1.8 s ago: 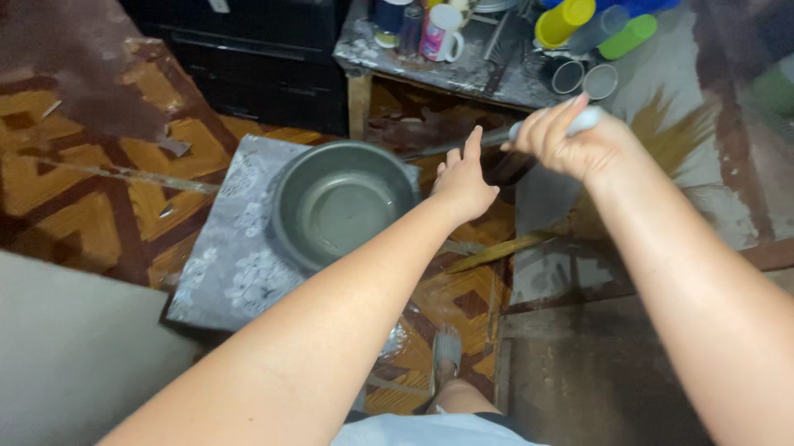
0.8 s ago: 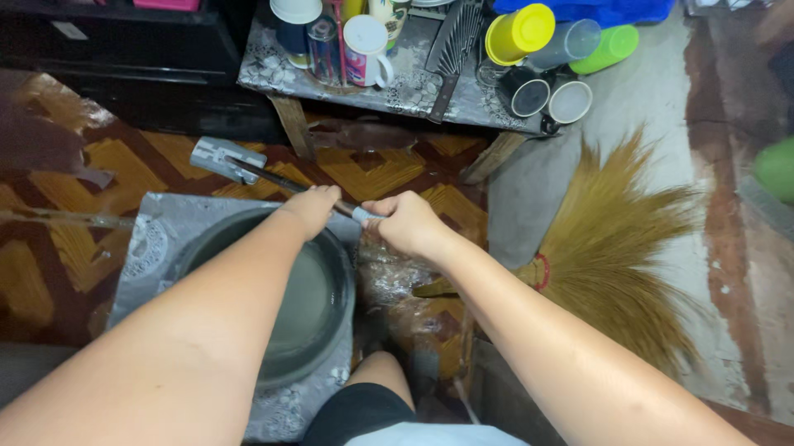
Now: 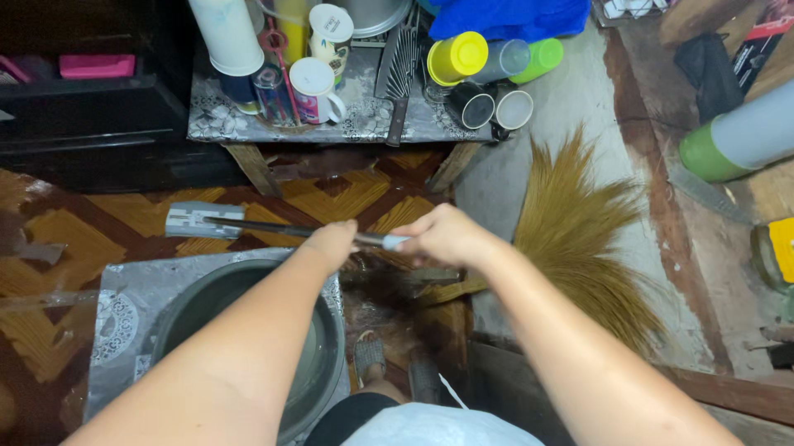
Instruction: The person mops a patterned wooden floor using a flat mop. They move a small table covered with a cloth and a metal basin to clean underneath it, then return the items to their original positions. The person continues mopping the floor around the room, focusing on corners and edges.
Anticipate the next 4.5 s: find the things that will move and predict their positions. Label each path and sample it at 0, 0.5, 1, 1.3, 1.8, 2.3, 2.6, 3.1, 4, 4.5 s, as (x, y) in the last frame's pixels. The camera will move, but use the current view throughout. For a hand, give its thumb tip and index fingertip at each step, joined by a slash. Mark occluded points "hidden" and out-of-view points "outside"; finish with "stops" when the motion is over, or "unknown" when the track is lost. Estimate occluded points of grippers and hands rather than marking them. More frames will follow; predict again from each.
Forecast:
flat mop with metal handle: (301, 232) (451, 247) (519, 396) outside outside outside outside outside outside outside
left hand: (351, 243)/(348, 238) (502, 265)/(497, 251) (538, 377)/(541, 373) outside outside outside outside outside outside outside
right hand: (399, 250)/(393, 244) (597, 286)/(577, 268) outside outside outside outside outside outside outside outside

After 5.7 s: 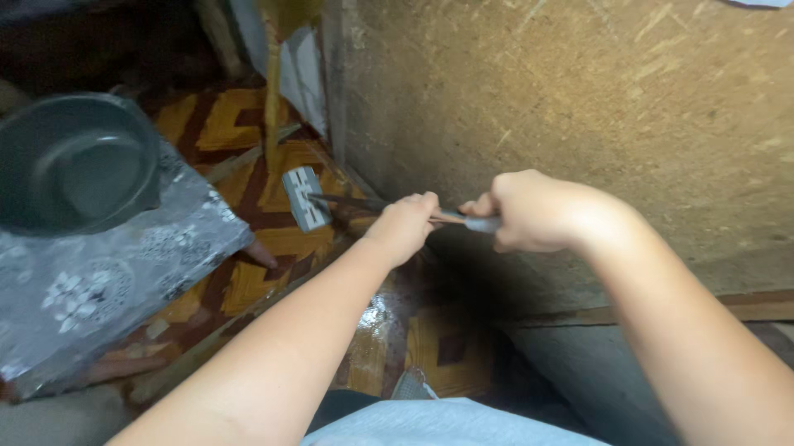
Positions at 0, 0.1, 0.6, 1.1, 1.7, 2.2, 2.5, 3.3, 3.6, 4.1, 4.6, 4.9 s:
flat mop with metal handle: (372, 206) (372, 217) (396, 224) (377, 259) (434, 244) (323, 235) (256, 185) (194, 87) (240, 88) (218, 82) outside outside
left hand: (428, 225)/(428, 214) (435, 229)/(430, 219) (435, 227)/(442, 220) (410, 248)/(411, 258) (479, 235)/(474, 227) (354, 262)/(338, 218) (291, 257)/(262, 233) (257, 149)/(215, 114) (304, 111)/(260, 76) (235, 94)/(207, 96) outside outside
right hand: (502, 244)/(476, 218) (499, 254)/(474, 222) (517, 257)/(492, 228) (487, 298)/(466, 273) (576, 275)/(546, 246) (401, 272)/(397, 268) (322, 218)/(315, 209) (264, 115)/(264, 105) (316, 52)/(315, 60) (183, 11)/outside outside outside

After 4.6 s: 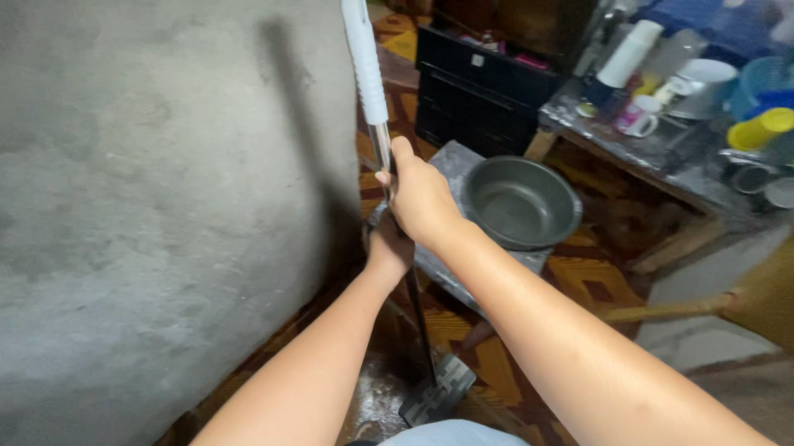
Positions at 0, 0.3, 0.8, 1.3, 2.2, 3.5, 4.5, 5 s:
flat mop with metal handle: (397, 223) (321, 189) (287, 192) (363, 242) (363, 242) (184, 233) (201, 128) (336, 105)
small table with gray floral cover: (462, 217) (462, 217) (462, 217) (462, 217) (466, 220) (426, 159) stops
round gray basin: (521, 203) (521, 203) (521, 203) (521, 203) (524, 203) (482, 159) stops
left hand: (412, 221)/(400, 207) (338, 197)/(326, 196) (316, 204)/(273, 212) (475, 277)/(441, 278) (465, 293)/(454, 296) (257, 272)/(255, 271) (259, 202)/(244, 196) (346, 181)/(337, 177)
right hand: (384, 171)/(394, 158) (348, 227)/(355, 195) (484, 284)/(480, 287) (541, 279)/(535, 294) (522, 284)/(517, 284) (331, 264)/(331, 266) (173, 79)/(184, 67) (360, 23)/(367, 47)

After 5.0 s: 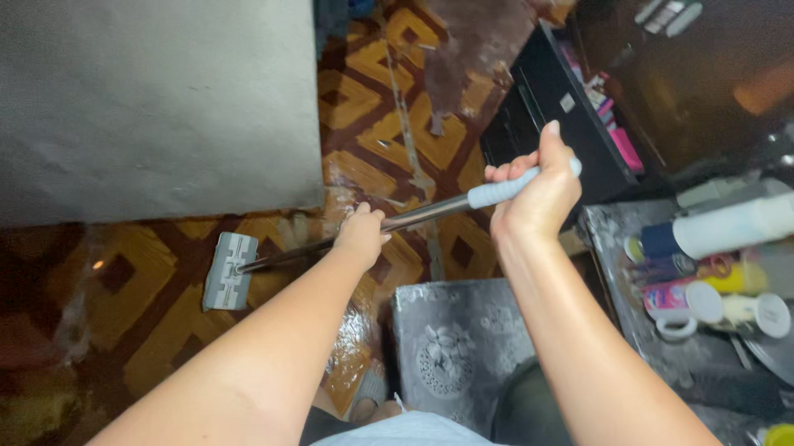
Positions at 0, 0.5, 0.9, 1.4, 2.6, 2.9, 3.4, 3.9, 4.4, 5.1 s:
flat mop with metal handle: (397, 223) (427, 241) (248, 231) (377, 207) (319, 259) (263, 296) (123, 375) (170, 225) (74, 271) (260, 81)
left hand: (385, 237)/(380, 224) (420, 267)/(416, 260) (266, 262)/(250, 246) (408, 234)/(400, 222) (371, 268)/(362, 254) (316, 285)/(303, 273) (223, 357)/(203, 351) (311, 208)/(296, 209) (194, 280)/(180, 275) (253, 150)/(244, 146)
right hand: (568, 118)/(542, 156) (623, 203)/(595, 227) (353, 192)/(337, 221) (566, 160)/(550, 185) (437, 260)/(437, 256) (369, 273)/(370, 269) (259, 321)/(245, 314) (322, 132)/(321, 134) (186, 209)/(190, 215) (321, 79)/(300, 82)

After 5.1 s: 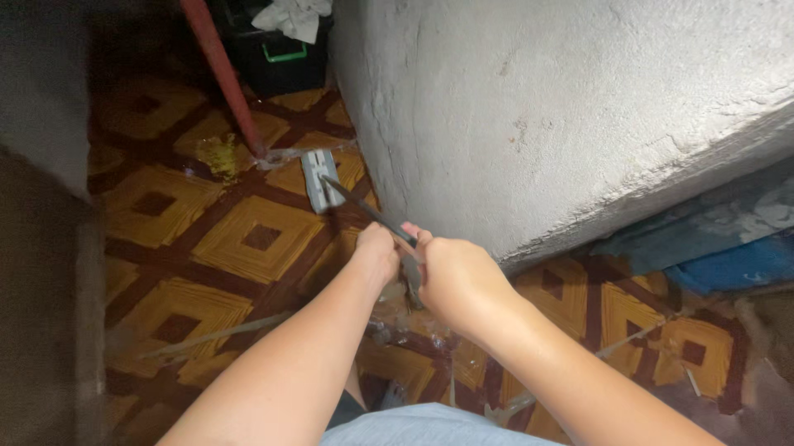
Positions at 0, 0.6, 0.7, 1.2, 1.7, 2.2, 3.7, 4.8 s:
flat mop with metal handle: (372, 213) (336, 129) (340, 111) (336, 103) (283, 102) (358, 159) (467, 339) (512, 358)
left hand: (396, 228)/(398, 219) (309, 185)/(313, 179) (308, 195)/(316, 194) (314, 191)/(321, 193) (305, 212)/(311, 219) (372, 220)/(363, 212) (501, 367)/(506, 334) (528, 396)/(517, 359)
right hand: (434, 271)/(427, 250) (366, 161)/(371, 159) (369, 151)/(374, 149) (371, 147)/(374, 141) (320, 133)/(328, 136) (408, 200)/(408, 190) outside/(554, 405) outside/(575, 413)

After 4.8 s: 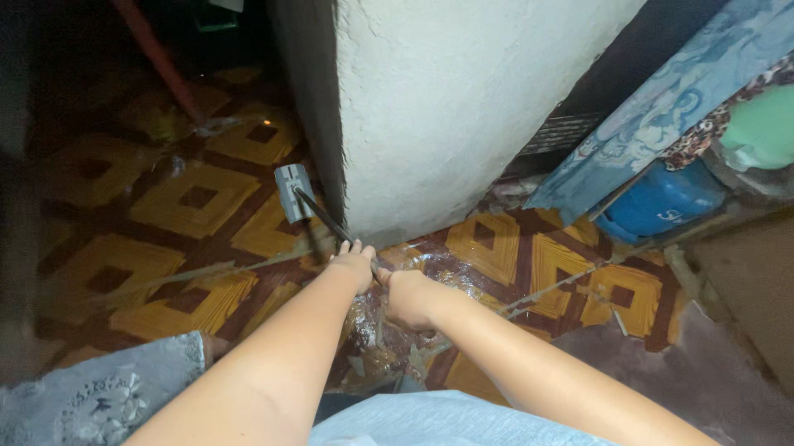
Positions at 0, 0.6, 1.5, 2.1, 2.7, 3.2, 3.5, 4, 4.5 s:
flat mop with metal handle: (337, 232) (371, 271) (195, 227) (30, 251) (60, 241) (85, 278) (95, 253) (92, 191) (9, 133)
left hand: (376, 281)/(371, 253) (406, 289)/(404, 278) (258, 248)/(261, 232) (109, 279)/(114, 258) (150, 239)/(152, 224) (162, 276)/(164, 266) (168, 261)/(169, 251) (170, 206)/(166, 197) (72, 179)/(27, 152)
right hand: (396, 308)/(374, 262) (497, 308)/(442, 278) (261, 250)/(265, 240) (80, 272)/(88, 274) (146, 195)/(154, 193) (149, 237)/(158, 248) (169, 237)/(167, 241) (137, 189)/(145, 186) (54, 147)/(58, 151)

